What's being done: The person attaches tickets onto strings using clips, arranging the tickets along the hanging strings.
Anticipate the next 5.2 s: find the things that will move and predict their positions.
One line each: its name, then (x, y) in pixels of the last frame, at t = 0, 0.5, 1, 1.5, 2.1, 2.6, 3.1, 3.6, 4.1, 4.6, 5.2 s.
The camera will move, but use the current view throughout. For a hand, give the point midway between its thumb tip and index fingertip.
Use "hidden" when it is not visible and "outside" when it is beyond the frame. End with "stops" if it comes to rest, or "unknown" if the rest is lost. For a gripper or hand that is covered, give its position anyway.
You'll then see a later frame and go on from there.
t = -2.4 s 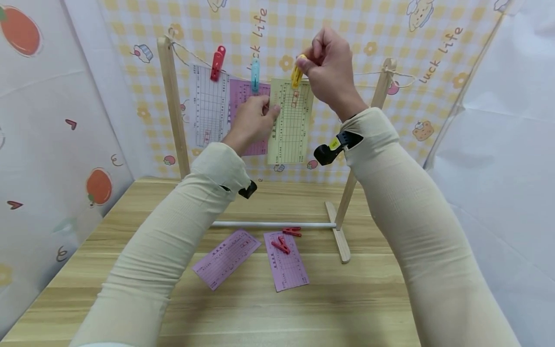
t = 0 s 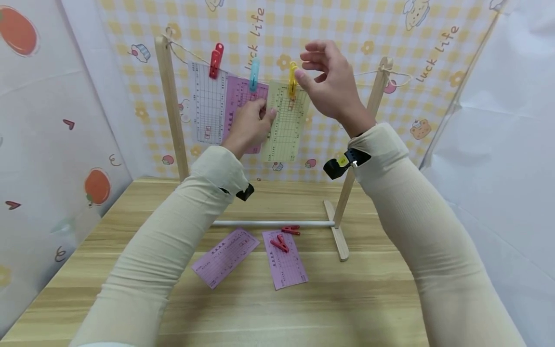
left hand: (272, 111) (264, 117) (246, 131) (233, 149) (231, 169) (227, 186) (223, 210) (227, 231) (224, 247) (219, 262) (218, 264)
right hand: (297, 57) (311, 79) (317, 106) (316, 131) (312, 156) (298, 185) (293, 217) (287, 237) (281, 250) (276, 260) (278, 261)

